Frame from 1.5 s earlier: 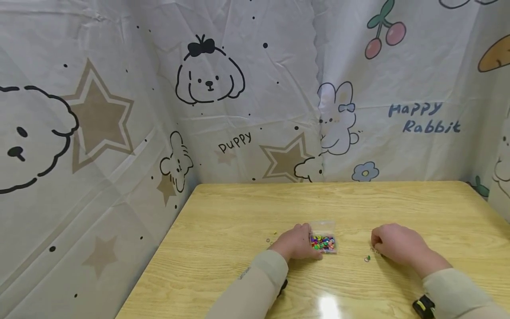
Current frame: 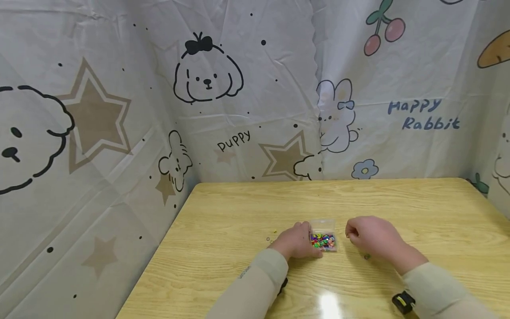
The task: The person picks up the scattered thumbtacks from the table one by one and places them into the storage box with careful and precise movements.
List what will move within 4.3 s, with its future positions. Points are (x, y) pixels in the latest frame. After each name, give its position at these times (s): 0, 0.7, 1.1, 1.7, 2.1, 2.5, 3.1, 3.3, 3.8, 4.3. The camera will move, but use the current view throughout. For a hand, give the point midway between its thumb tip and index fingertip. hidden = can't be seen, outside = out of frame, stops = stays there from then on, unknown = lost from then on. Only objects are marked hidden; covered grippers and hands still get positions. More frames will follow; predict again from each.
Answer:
right hand: (340, 233) (327, 238) (325, 240) (326, 238) (336, 232) (347, 232) (364, 240) (365, 241) (362, 239) (354, 237)

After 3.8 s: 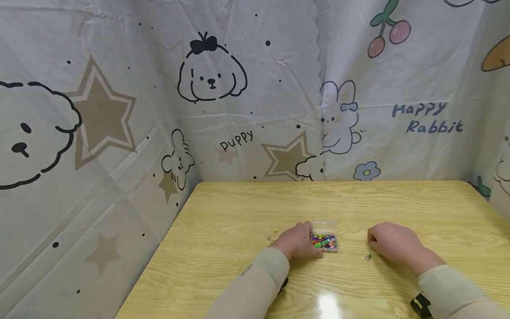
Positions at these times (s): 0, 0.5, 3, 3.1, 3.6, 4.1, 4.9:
right hand: (363, 241) (354, 238) (339, 236) (344, 235) (365, 240) (371, 245) (354, 239)

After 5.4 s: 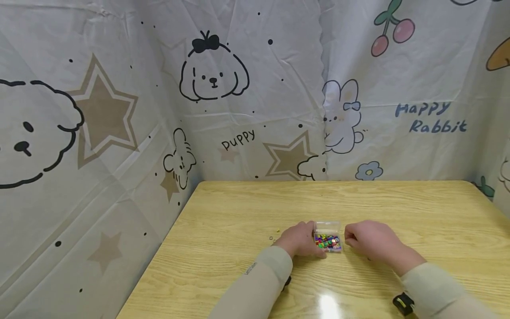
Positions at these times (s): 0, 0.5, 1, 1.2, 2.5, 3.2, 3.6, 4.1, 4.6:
right hand: (338, 239) (329, 241) (328, 240) (329, 239) (372, 244) (378, 246) (368, 241) (356, 241) (339, 241)

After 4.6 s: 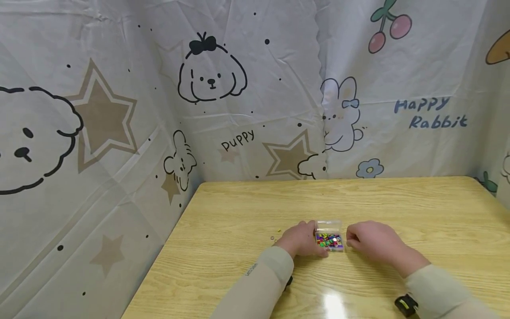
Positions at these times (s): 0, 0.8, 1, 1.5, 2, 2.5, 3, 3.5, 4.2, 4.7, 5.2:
right hand: (340, 239) (331, 240) (331, 239) (348, 238) (363, 245) (364, 248) (356, 242) (342, 239) (333, 239) (332, 241) (337, 238)

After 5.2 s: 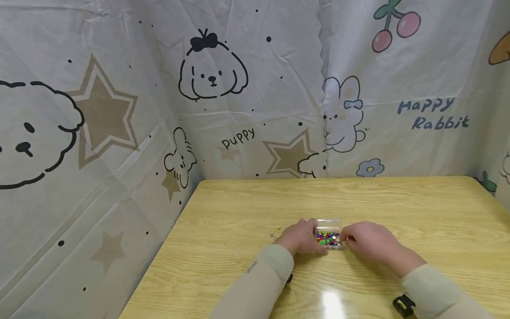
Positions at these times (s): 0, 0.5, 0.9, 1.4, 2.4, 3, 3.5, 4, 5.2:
left hand: (314, 240) (313, 241) (313, 241) (313, 241) (314, 240) (314, 241) (314, 241) (315, 240) (290, 217)
right hand: (336, 238) (348, 241) (359, 249) (360, 251) (339, 243) (329, 239) (332, 239) (332, 242) (327, 239)

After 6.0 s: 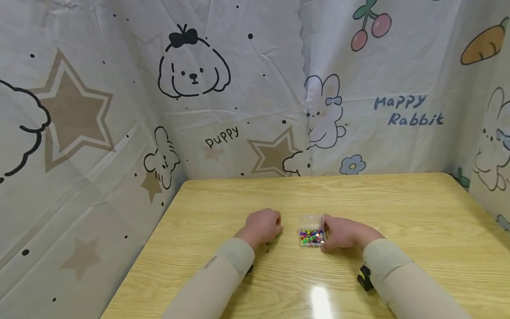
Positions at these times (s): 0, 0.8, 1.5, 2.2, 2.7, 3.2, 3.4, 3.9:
left hand: (273, 225) (275, 224) (278, 224) (291, 230) (297, 235) (298, 235) (297, 234) (280, 222)

